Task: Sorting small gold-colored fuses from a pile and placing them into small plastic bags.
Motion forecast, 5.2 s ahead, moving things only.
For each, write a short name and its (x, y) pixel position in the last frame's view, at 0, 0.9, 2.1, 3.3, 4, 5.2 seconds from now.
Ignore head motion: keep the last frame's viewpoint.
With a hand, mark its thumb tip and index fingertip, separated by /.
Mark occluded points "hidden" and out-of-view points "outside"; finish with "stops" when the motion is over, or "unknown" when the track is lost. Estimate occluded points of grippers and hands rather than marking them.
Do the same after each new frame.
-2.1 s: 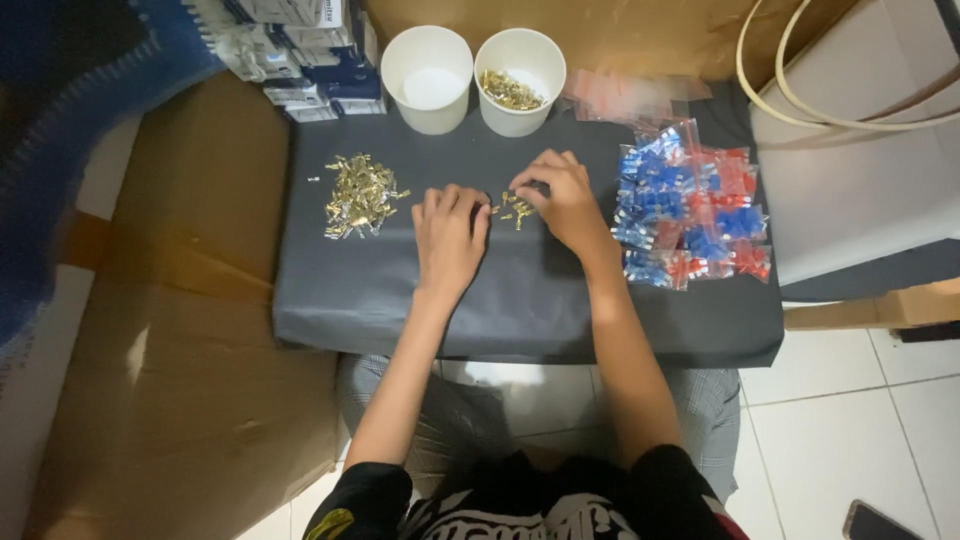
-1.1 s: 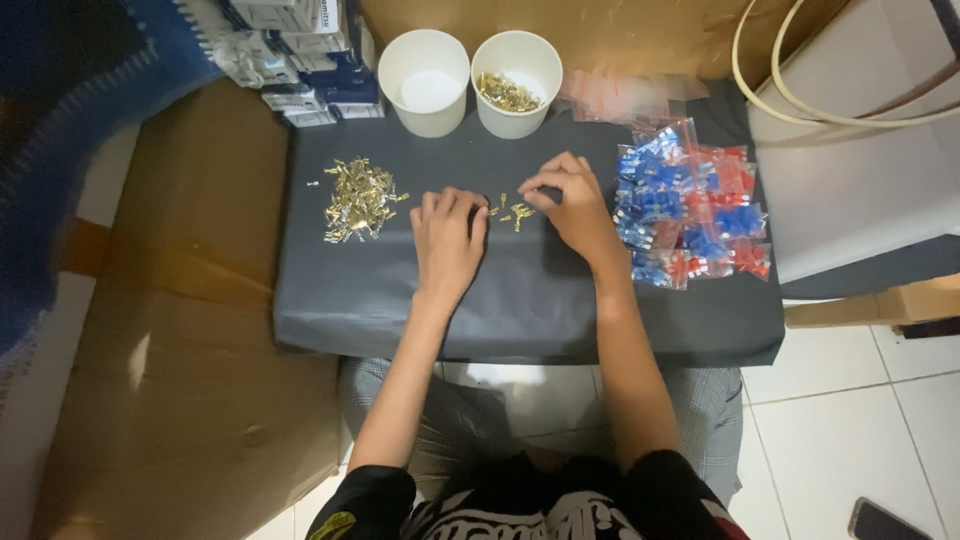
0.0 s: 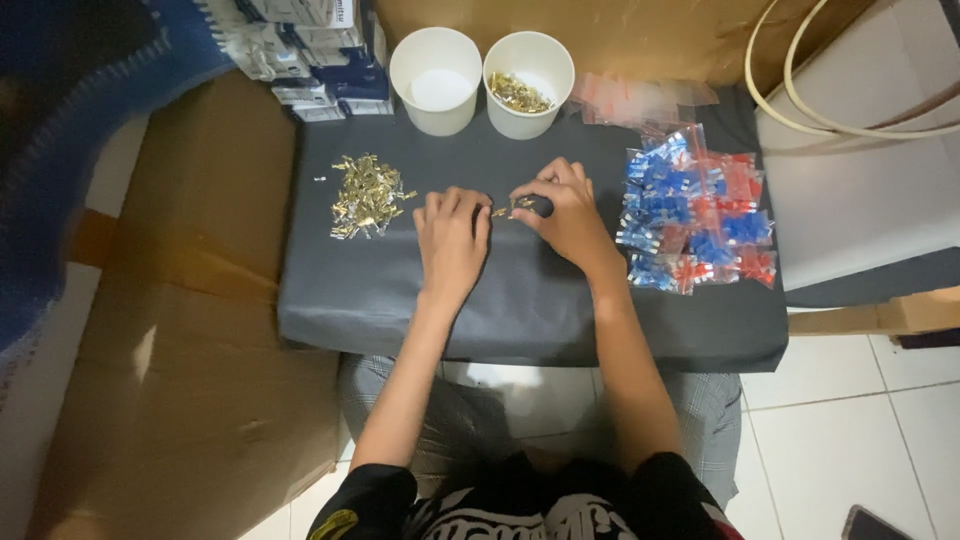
small clear zip bag: hidden hidden (547, 128) (512, 165) (516, 166) (512, 173)
left hand: (485, 209)/(488, 210) (647, 93)/(654, 96) (542, 122)/(534, 118) (527, 192)/(514, 142) (532, 188)/(517, 138) (534, 193)/(530, 146)
right hand: (515, 218)/(515, 200) (678, 135)/(662, 121) (603, 111)/(571, 109) (529, 162)/(528, 159) (532, 152)/(531, 153) (523, 158)/(527, 152)

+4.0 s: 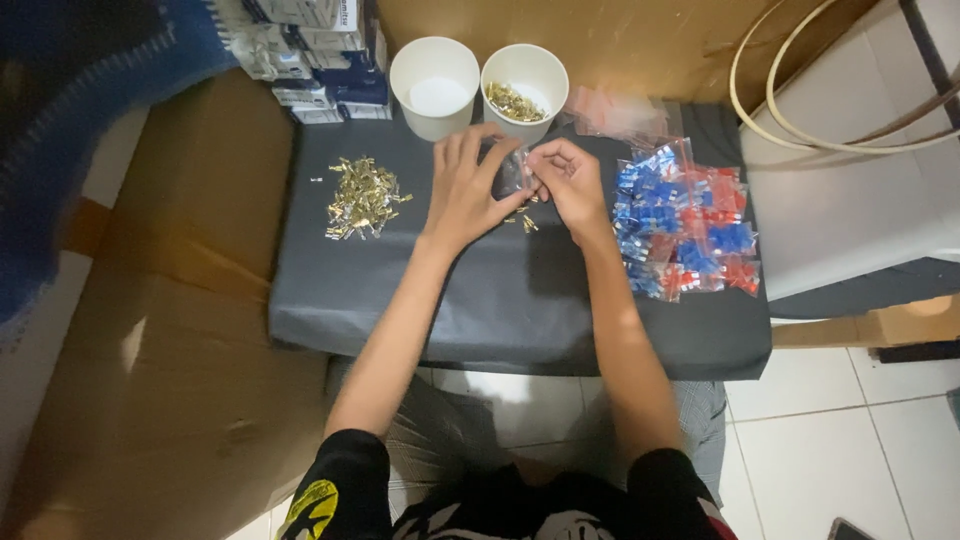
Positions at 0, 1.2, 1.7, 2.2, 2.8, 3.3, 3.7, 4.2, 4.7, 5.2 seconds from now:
small clear zip bag: (516, 171) (512, 177) (507, 168) (513, 160) (487, 157) (488, 157) (491, 181) stops
small gold fuse: hidden hidden hidden (532, 195) (532, 195) (532, 196) (533, 150) hidden hidden hidden
small gold fuse: hidden hidden hidden hidden hidden hidden (533, 199) (533, 199) (529, 202) (533, 164)
left hand: (530, 193)/(518, 144) (533, 197)/(530, 152) (527, 185)/(523, 144) (517, 166)/(520, 146) (492, 141)/(513, 142) (479, 138)/(511, 144) (502, 164)/(528, 167) (495, 155)/(525, 159) stops
right hand: (531, 158)/(530, 160) (522, 164)/(526, 158) (521, 162)/(526, 155) (529, 163)/(510, 163) (541, 187)/(539, 174) (533, 198)/(533, 186) (537, 154)/(546, 125) (553, 151)/(544, 134) (533, 204)/(533, 196) (535, 165)/(538, 157)

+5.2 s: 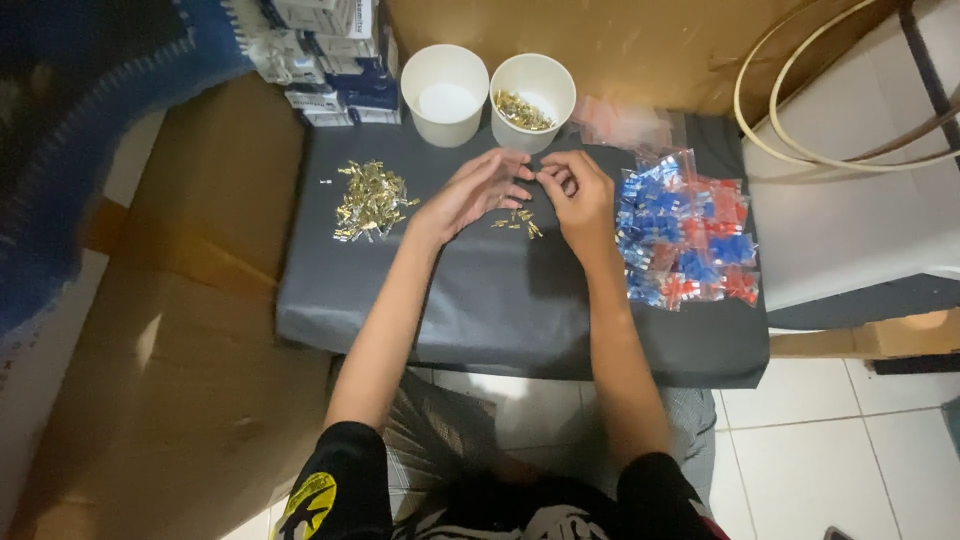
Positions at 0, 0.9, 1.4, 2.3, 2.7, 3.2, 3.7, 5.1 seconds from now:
small clear zip bag: (495, 180) (498, 181) (498, 182) (503, 188) (504, 187) (502, 191) (505, 189) (513, 199)
left hand: (501, 155)/(530, 159) (504, 158)/(530, 163) (502, 158)/(528, 163) (500, 164)/(528, 168) (501, 156)/(533, 163) (510, 169)/(535, 173) (507, 168)/(534, 172) (512, 183)/(542, 190)
right hand: (540, 172)/(544, 164) (556, 161)/(559, 152) (541, 166)/(543, 158) (536, 203)/(533, 198) (526, 220)/(529, 213) (548, 166)/(547, 165) (545, 163)/(538, 159) (538, 172)/(531, 167)

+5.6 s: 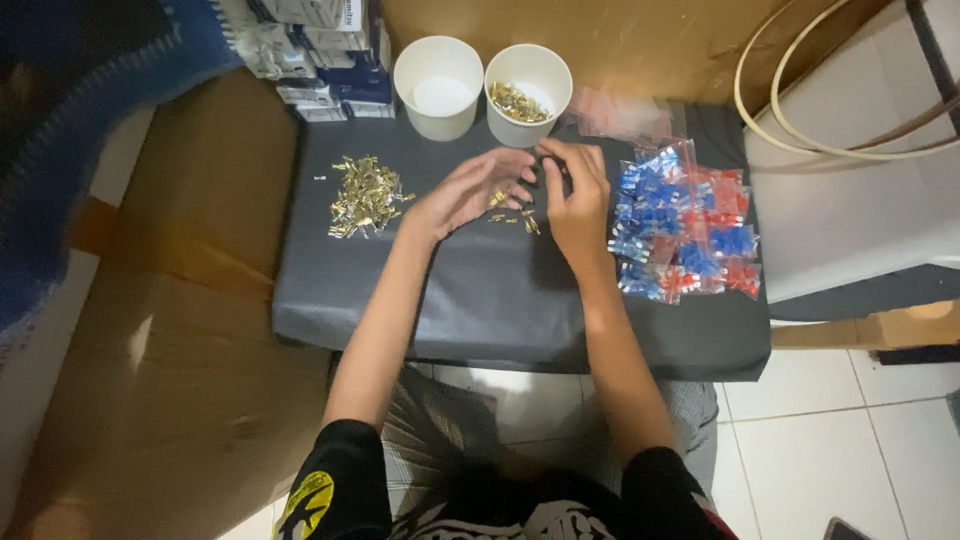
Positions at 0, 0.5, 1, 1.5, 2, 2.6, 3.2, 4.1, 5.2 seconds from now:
small clear zip bag: (502, 183) (492, 164) (495, 172) (505, 193) (507, 187) (488, 160) (492, 161) (500, 171) (499, 169)
small gold fuse: (499, 218) (503, 218) (533, 169) hidden hidden hidden hidden hidden hidden
small gold fuse: (495, 219) (495, 219) (495, 219) (495, 219) (495, 219) (495, 219) (513, 219) (537, 155) hidden
left hand: (493, 158)/(532, 159) (477, 139)/(512, 140) (481, 145)/(521, 150) (509, 169)/(538, 177) (507, 163)/(538, 173) (470, 135)/(509, 136) (474, 135)/(515, 136) (496, 150)/(528, 147) (486, 146)/(525, 146)
right hand: (549, 159)/(539, 143) (510, 226)/(509, 220) (539, 171)/(539, 175) (536, 164)/(529, 155) (551, 156)/(538, 152) (506, 233)/(505, 220) (524, 205)/(524, 204) (551, 160)/(549, 144) (554, 171)/(549, 169)

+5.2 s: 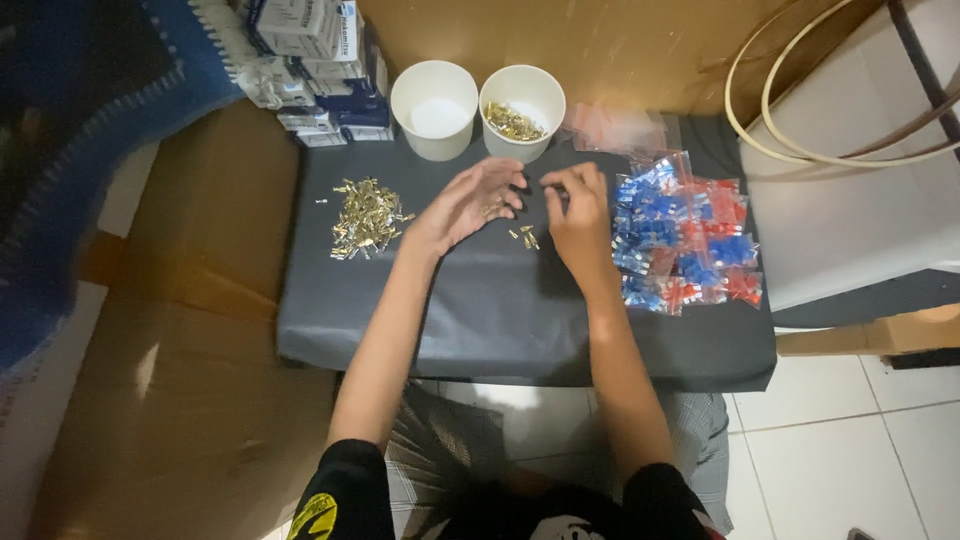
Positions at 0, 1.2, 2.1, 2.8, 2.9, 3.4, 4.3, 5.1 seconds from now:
small clear zip bag: (497, 189) (498, 200) (445, 162) (498, 189) (499, 197) (498, 192) (488, 176) (502, 202)
small gold fuse: (526, 228) (530, 184) hidden hidden hidden hidden hidden hidden
small gold fuse: (513, 234) (513, 234) (511, 234) (538, 174) (538, 181) hidden hidden hidden
small gold fuse: (534, 241) (534, 241) (534, 241) (534, 241) (534, 241) (534, 241) (530, 233) (526, 174)
left hand: (482, 167)/(521, 165) (506, 191)/(529, 187) (397, 143)/(443, 124) (493, 172)/(525, 171) (500, 183)/(530, 184) (489, 169)/(525, 173) (463, 151)/(507, 149) (501, 188)/(531, 187)
right hand: (551, 189)/(545, 188) (533, 183)/(539, 175) (514, 243)/(514, 236) (543, 172)/(548, 170) (542, 173)/(549, 173) (548, 175)/(544, 171) (532, 235)/(538, 229) (533, 186)/(530, 169)

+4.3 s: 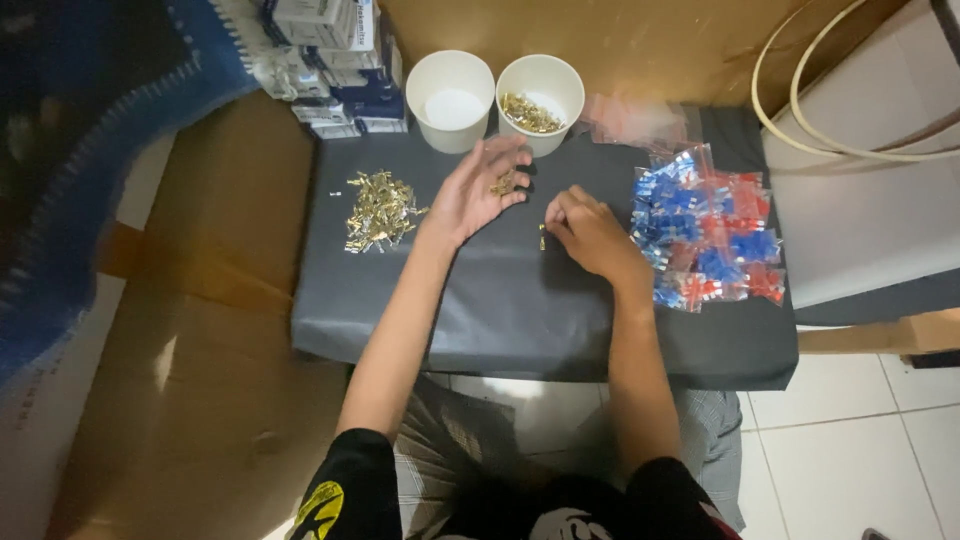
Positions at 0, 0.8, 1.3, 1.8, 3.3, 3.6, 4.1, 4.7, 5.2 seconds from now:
small clear zip bag: (504, 168) (519, 194) (497, 171) (502, 173) (516, 191) (529, 193) (531, 189) stops
small gold fuse: (546, 226) (547, 165) hidden hidden hidden hidden hidden hidden hidden
left hand: (480, 142)/(524, 140) (518, 180)/(548, 180) (476, 143)/(521, 145) (480, 147)/(524, 150) (511, 176)/(542, 178) (538, 176)/(559, 178) (539, 176)/(538, 166) (525, 164)/(531, 165) (526, 164)/(533, 175)
right hand: (548, 229)/(555, 223) (552, 179)/(550, 160) (553, 239)/(540, 235) (542, 238)/(543, 237) (541, 184)/(540, 175) (540, 186)/(544, 189) (540, 183)/(548, 170) (540, 169)/(539, 165) (543, 164)/(539, 162)

